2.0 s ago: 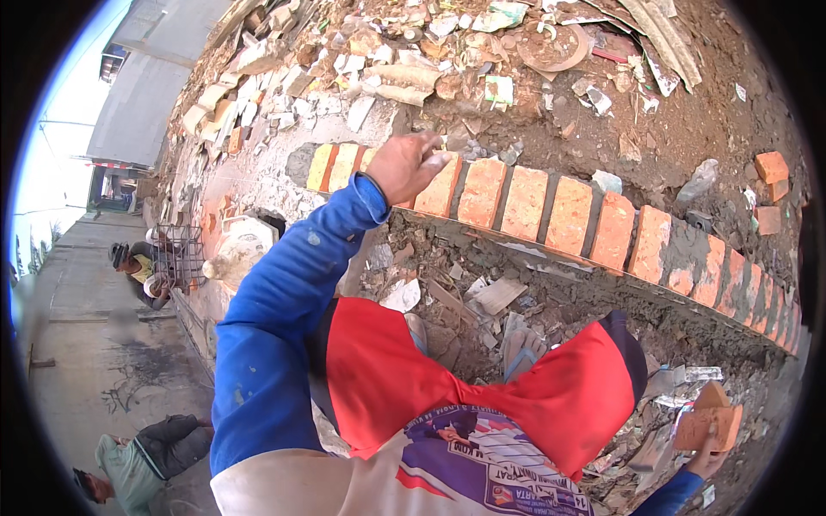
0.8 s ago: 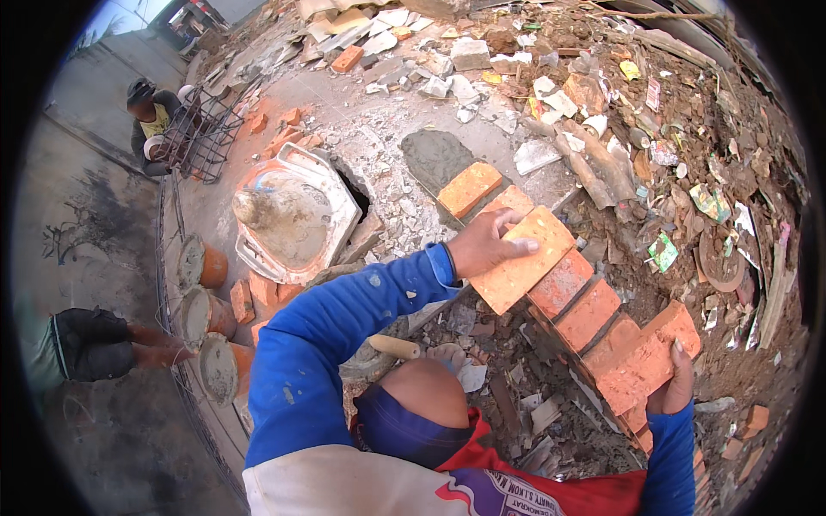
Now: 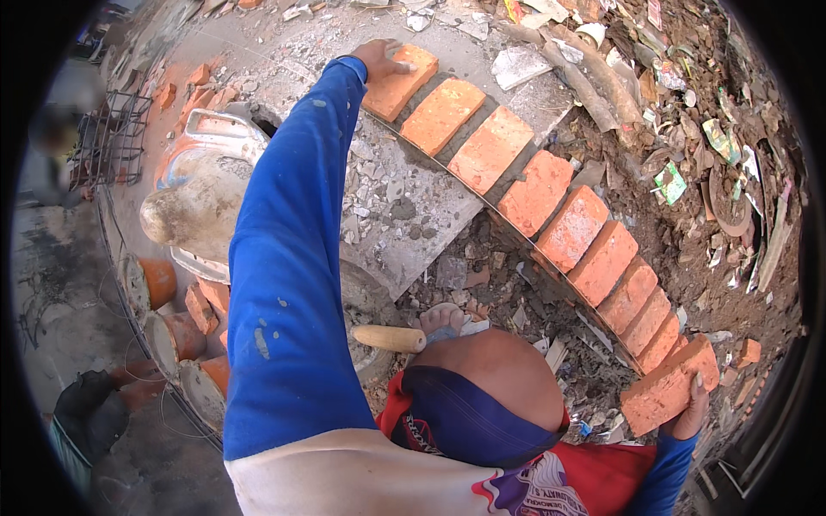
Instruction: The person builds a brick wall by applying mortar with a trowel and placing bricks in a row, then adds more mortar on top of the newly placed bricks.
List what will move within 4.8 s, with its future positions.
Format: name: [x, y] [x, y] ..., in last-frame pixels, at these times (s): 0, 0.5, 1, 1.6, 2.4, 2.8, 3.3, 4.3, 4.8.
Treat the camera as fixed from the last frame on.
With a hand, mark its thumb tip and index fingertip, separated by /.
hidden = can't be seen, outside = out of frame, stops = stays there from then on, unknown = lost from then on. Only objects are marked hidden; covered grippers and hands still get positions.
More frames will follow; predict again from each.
red-orange brick: [669, 386] [671, 386] [671, 386] [671, 383] [686, 316] [605, 99] [367, 42] [362, 29] [369, 52]
left hand: [409, 70]/[401, 53] [402, 90]/[399, 48] [399, 91]/[395, 52] [399, 93]/[396, 53] [668, 318]/[681, 217] [598, 124]/[562, 32] [374, 51]/[361, 21] [366, 10]/[370, 13] [376, 53]/[372, 37]
right hand: [699, 377]/[692, 355] [700, 380]/[695, 361] [700, 383]/[697, 362] [699, 380]/[695, 357] [702, 285]/[692, 269] [722, 213]/[695, 192] [710, 401]/[708, 398] [705, 405]/[706, 397] [702, 400]/[700, 394]

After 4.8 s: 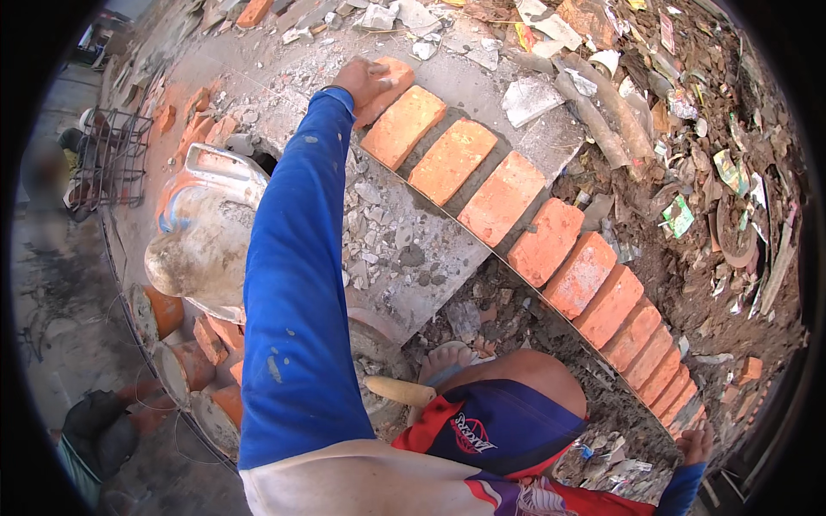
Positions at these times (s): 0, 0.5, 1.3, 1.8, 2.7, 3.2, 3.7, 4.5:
red-orange brick: [385, 89] [379, 99] [370, 113] [378, 108] [390, 101] [395, 113] stops
left hand: [392, 88]/[387, 69] [384, 103]/[371, 82] [379, 108]/[371, 84] [388, 108]/[380, 81] [400, 100]/[386, 70] [420, 79]/[401, 43] [635, 244]/[643, 199] [568, 305]/[591, 273]
right hand: [705, 429]/[705, 422] [708, 428]/[709, 419] [710, 428]/[711, 419] [707, 424]/[709, 414] [707, 417]/[707, 409] [695, 419]/[701, 405] [636, 501]/[658, 477] [658, 459]/[668, 435]

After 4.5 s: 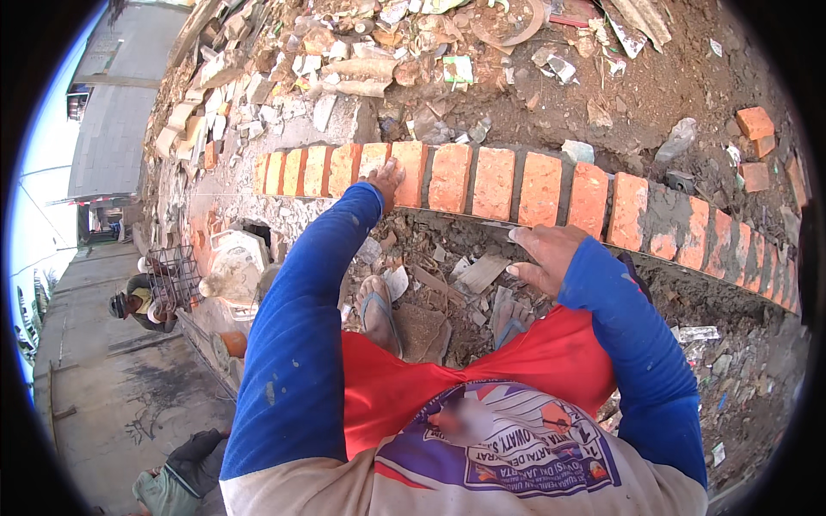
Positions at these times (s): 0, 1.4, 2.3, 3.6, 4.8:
left hand: [391, 200]/[403, 169] [390, 184]/[384, 157] [388, 188]/[378, 156] [401, 197]/[398, 166] [347, 185]/[340, 163]
right hand: [518, 270]/[520, 236] [412, 203]/[421, 183] [402, 242]/[409, 216] [413, 239]/[418, 211] [487, 233]/[485, 223]

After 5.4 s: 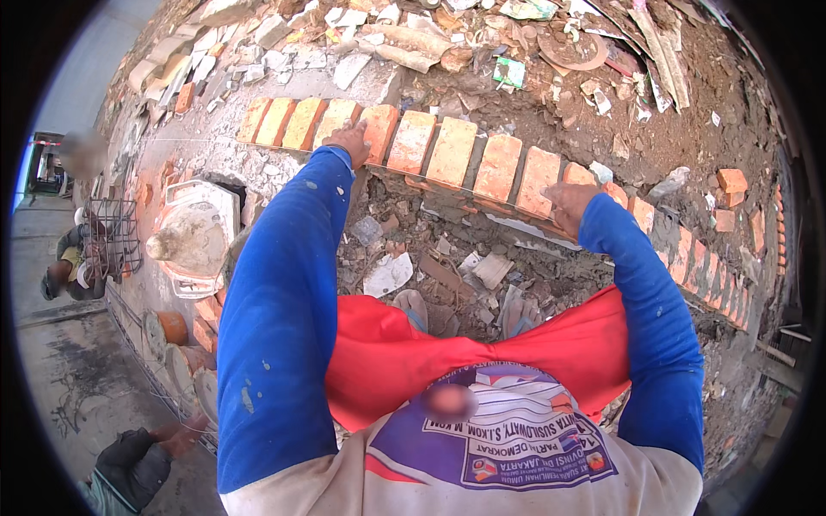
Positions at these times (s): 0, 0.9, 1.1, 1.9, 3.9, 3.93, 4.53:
chipped red-orange brick: [377, 134] [377, 134] [377, 134] [377, 134] [267, 120] [254, 127] [220, 346]
left hand: [364, 145]/[359, 120] [337, 139]/[330, 119] [318, 134]/[314, 120] [343, 132]/[340, 121] [276, 123]/[240, 113] [262, 133]/[227, 123] [235, 346]/[219, 356]
right hand: [557, 213]/[553, 203] [543, 220]/[533, 201] [539, 222]/[527, 199] [537, 218]/[529, 192] [516, 210]/[507, 178] [517, 208]/[509, 177] [363, 240]/[355, 210]

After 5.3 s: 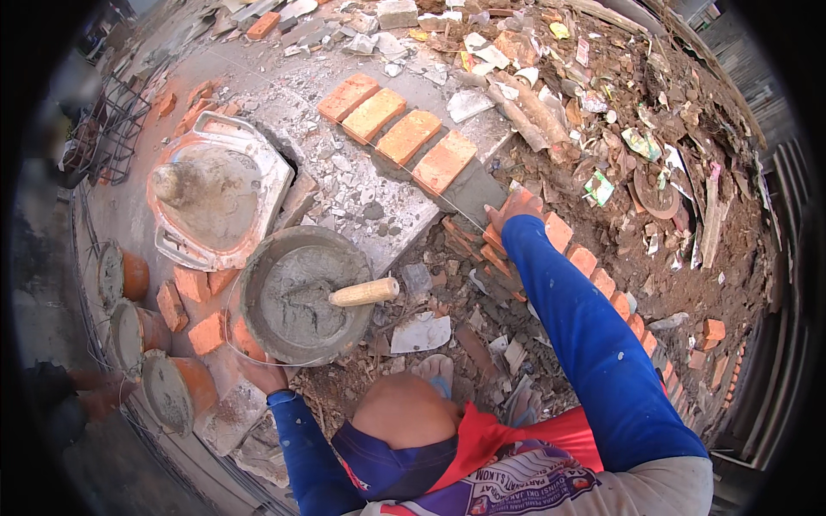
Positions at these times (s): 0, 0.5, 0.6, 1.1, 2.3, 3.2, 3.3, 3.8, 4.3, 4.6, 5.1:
chipped red-orange brick: [248, 338] [254, 371] stops
red-orange brick with white patches: [508, 222] [516, 192] [474, 191] [217, 380] [243, 339] stops
trowel with wooden handle: [342, 297] [342, 297] [342, 297] [334, 303] [451, 302] [481, 286] [481, 281] [480, 251] [484, 242] [484, 248] [489, 255]
left hand: [265, 347]/[235, 345] [250, 383]/[226, 372] [266, 373]/[253, 341] [227, 387]/[208, 369] [249, 361]/[230, 345] [448, 287]/[447, 280] [447, 292]/[445, 287] [441, 291]/[440, 286] [427, 291]/[428, 292] stops
right hand: [490, 210]/[520, 191] [507, 184]/[546, 153] [470, 188]/[509, 135] [357, 291]/[364, 262] [469, 341]/[473, 341] [487, 305]/[474, 313] [488, 298]/[474, 306] [486, 259]/[470, 269] [491, 251]/[474, 261] [494, 259]/[475, 270] [497, 272]/[481, 280]

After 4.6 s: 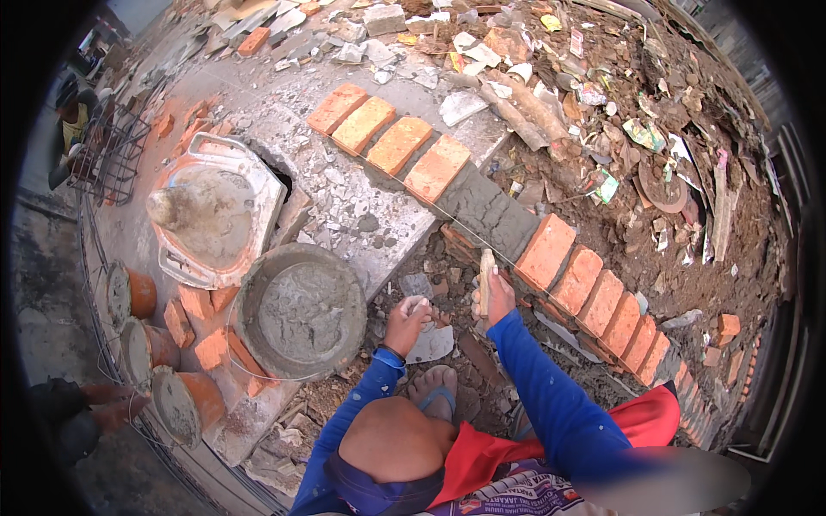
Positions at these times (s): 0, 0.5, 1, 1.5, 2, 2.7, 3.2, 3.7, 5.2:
trowel with wooden handle: [487, 255] [492, 263] [455, 317] [358, 325] [547, 250] [506, 258] [493, 251] [512, 258] [531, 201]
left hand: [424, 302]/[428, 302] [423, 303]/[426, 304] [430, 332]/[436, 334] [471, 377]/[473, 382] [464, 370]/[464, 375] [447, 304]/[452, 308] [455, 275]/[463, 280] [424, 238]/[435, 243] [445, 214]/[434, 216]
right hand: [497, 266]/[479, 278] [500, 279]/[485, 288] [481, 338]/[469, 352] [399, 353]/[408, 325] [526, 271]/[531, 277] [489, 263]/[504, 264] [475, 260]/[488, 255] [497, 287]/[505, 277] [548, 210]/[562, 209]

